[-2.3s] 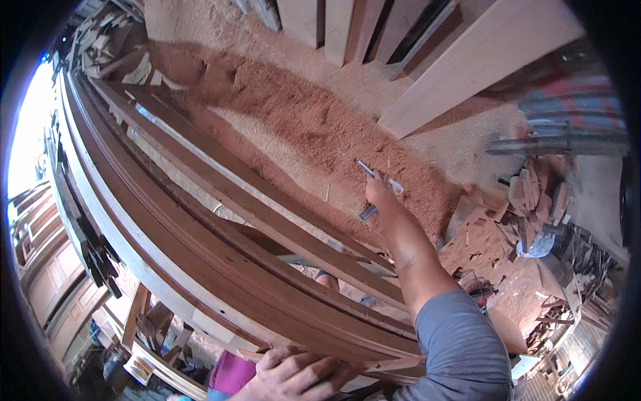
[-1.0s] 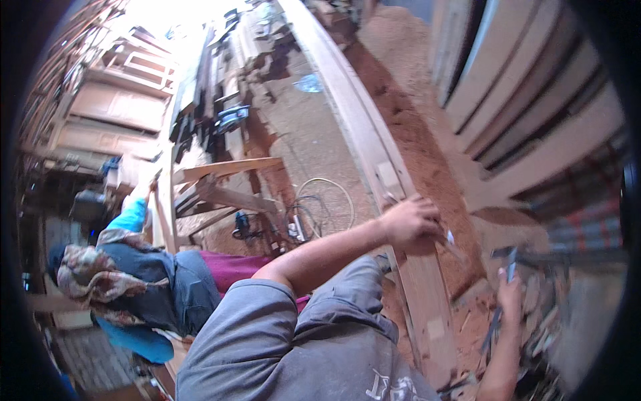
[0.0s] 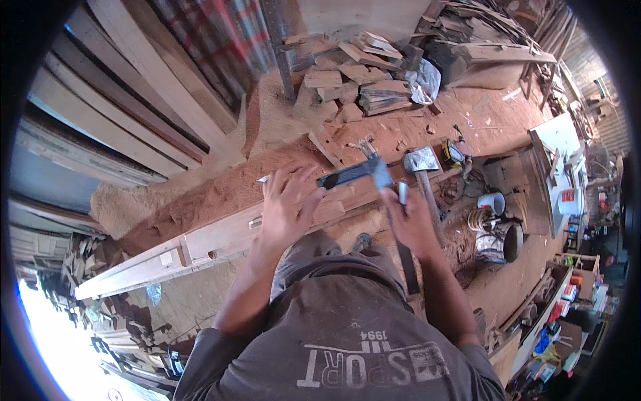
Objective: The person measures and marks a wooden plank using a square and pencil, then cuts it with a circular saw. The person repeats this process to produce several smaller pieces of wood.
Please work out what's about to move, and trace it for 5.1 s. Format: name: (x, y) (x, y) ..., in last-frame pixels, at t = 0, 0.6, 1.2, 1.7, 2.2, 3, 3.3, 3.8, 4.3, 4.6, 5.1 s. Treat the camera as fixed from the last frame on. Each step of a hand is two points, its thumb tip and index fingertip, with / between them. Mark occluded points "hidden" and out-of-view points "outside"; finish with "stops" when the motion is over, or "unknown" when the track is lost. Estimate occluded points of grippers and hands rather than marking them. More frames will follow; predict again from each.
metal try square with black stock: (385, 186) (343, 207) (350, 219) (351, 217) (352, 216) (350, 215) (352, 215) (383, 191) (323, 223) (301, 219) (296, 219)
silver marking pencil: (403, 193) (373, 242) (402, 224) (373, 210) (388, 196) (378, 210) (386, 218) (403, 241) (351, 224) (383, 202) (361, 210)
left hand: (321, 192)/(312, 166) (321, 195)/(316, 178) (323, 199)/(321, 182) (325, 200)/(323, 184) (325, 199)/(322, 184) (325, 199)/(323, 183) (325, 200)/(323, 183) (321, 200)/(313, 169) (315, 231)/(316, 215) (276, 223)/(267, 227) (271, 225)/(262, 229)
right hand: (385, 193)/(386, 194) (358, 237)/(359, 235) (394, 209)/(389, 218) (380, 194)/(377, 187) (375, 186)/(366, 187) (360, 204)/(358, 197) (367, 211)/(366, 203) (387, 225)/(386, 225) (335, 233)/(338, 217) (368, 199)/(366, 192) (354, 211)/(348, 198)

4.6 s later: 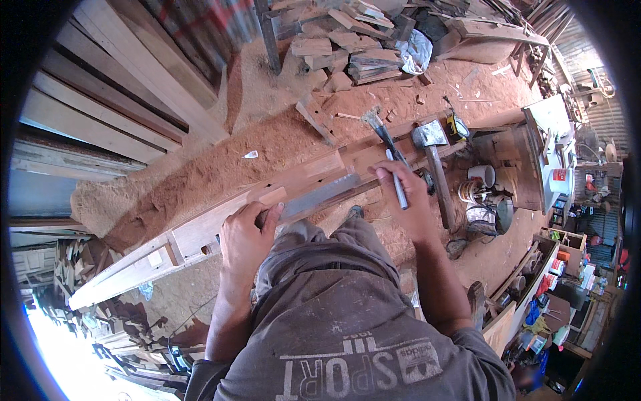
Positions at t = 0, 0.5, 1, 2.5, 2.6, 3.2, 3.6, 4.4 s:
metal try square with black stock: (306, 202) (299, 202) (295, 204) (299, 202) (297, 204) (351, 157) (345, 174) (340, 196)
silver marking pencil: (397, 180) (373, 188) (388, 185) (382, 159) (397, 162) (378, 209) (378, 236) (376, 250)
left hand: (278, 208)/(267, 212) (271, 210)/(260, 215) (271, 208)/(258, 216) (272, 211)/(259, 214) (270, 211)/(259, 216) (272, 161)/(266, 151) (268, 176)/(276, 162) (316, 187)/(311, 167)
right hand: (381, 177)/(378, 169) (364, 189)/(357, 176) (374, 176)/(364, 169) (356, 168)/(359, 163) (372, 161)/(368, 156) (369, 202)/(373, 196) (363, 223)/(368, 215) (360, 241)/(357, 239)

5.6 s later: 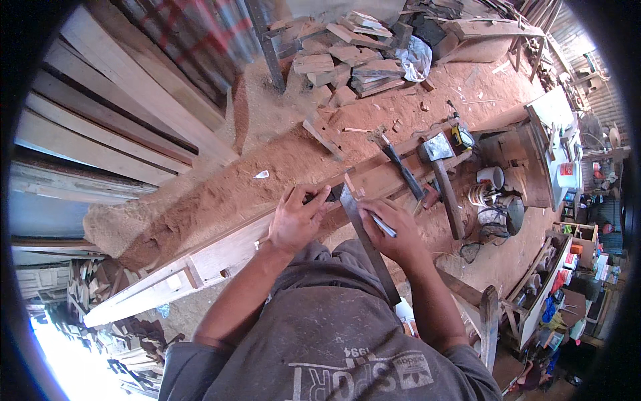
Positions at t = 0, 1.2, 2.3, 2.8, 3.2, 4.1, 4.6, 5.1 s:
metal try square with black stock: (361, 229) (335, 145) (278, 182) stops
silver marking pencil: (381, 224) (289, 147) (273, 194) (273, 194) (273, 194) (273, 194) (273, 194) hidden
long notched wooden plank: (218, 259) (218, 259) (218, 259) (218, 259) (218, 259) (218, 259) (218, 259) (197, 261)
wood-handled hatchet: (443, 178) hidden (436, 160) (354, 134) (272, 193) (258, 207) (258, 207) hidden
black-handled hammer: (400, 166) hidden (434, 167) (361, 142) (272, 196) (248, 196) stops
left hand: (326, 210)/(329, 188) (284, 229)/(285, 210) (281, 235)/(273, 224) (292, 237)/(285, 227) (307, 244)/(303, 228) (309, 240)/(301, 216) (287, 237)/(283, 225) (276, 238)/(270, 216)
right hand: (365, 216)/(361, 203) (281, 159)/(281, 143) (430, 179)/(452, 165) (386, 157)/(385, 132) (293, 186)/(288, 180) (274, 176)/(278, 172) (497, 139)/(497, 136) (451, 147)/(458, 126)

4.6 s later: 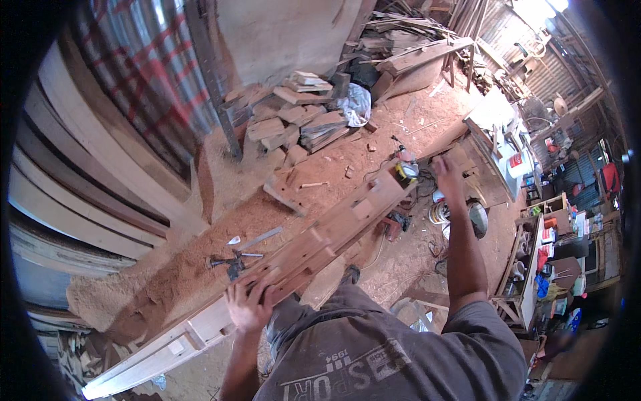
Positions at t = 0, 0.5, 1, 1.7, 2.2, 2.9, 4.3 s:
long notched wooden plank: (208, 323) (188, 326) (187, 329) (223, 294) (263, 249) (318, 226) (333, 231)
yellow and black tape measure: (406, 171) (405, 170) (441, 229) (431, 261) (473, 312) (481, 304) hidden
red circular saw: (395, 225) (395, 225) (395, 225) (395, 225) (395, 225) (395, 225) (453, 214)
left hand: (271, 290)/(266, 280) (262, 292)/(253, 274) (246, 319)/(215, 286) (297, 277)/(270, 240) (350, 231)/(321, 195) (377, 191)/(373, 183) (387, 189)/(384, 183)
right hand: (436, 161)/(436, 158) (398, 179)/(401, 159) (445, 231)/(436, 226) (432, 266)/(429, 265) (472, 308)/(475, 315) (425, 241)/(423, 242) (448, 223)/(449, 223)

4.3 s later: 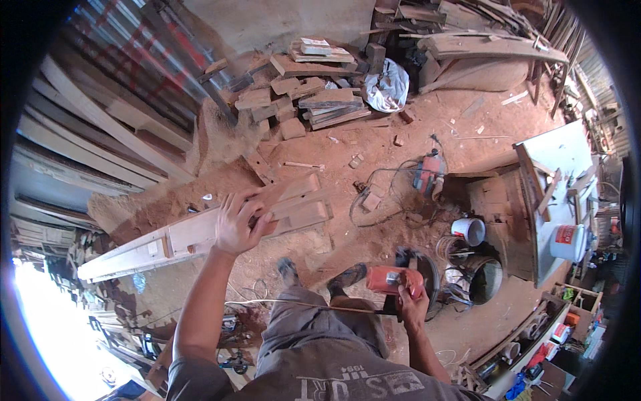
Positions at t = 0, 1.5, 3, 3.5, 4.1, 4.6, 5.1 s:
red circular saw: (403, 281) (252, 230) (255, 222) (258, 220) (255, 216) (253, 211) (236, 203)
left hand: (267, 215)/(259, 206) (278, 218)/(274, 210) stops
right hand: (404, 286)/(407, 285) (309, 258)/(316, 246) (310, 257)/(320, 233) (313, 256)/(321, 231) (299, 255)/(323, 242) (309, 248)/(319, 226) (289, 235)/(308, 221)

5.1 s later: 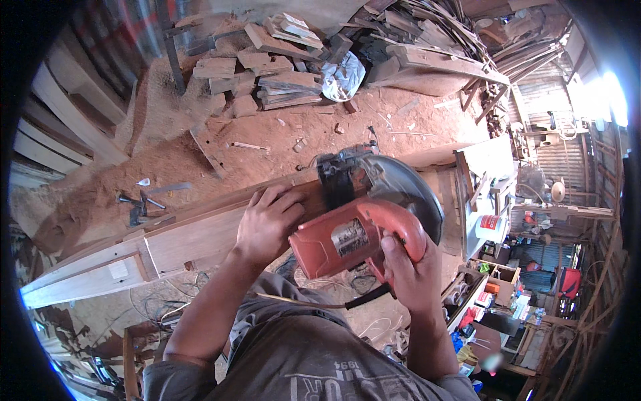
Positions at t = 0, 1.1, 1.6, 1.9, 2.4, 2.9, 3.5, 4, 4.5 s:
red circular saw: (368, 218) (371, 244) (367, 236) (369, 233) (368, 233) (368, 232) (366, 229) (366, 225) (364, 221)
right hand: (382, 239)/(382, 223) (389, 262)/(387, 250) (386, 258)/(388, 241) (388, 255)/(391, 239) (387, 255)/(388, 233) (386, 254)/(388, 232) (385, 252)/(386, 232) (386, 248)/(387, 239) (386, 240)/(383, 232)

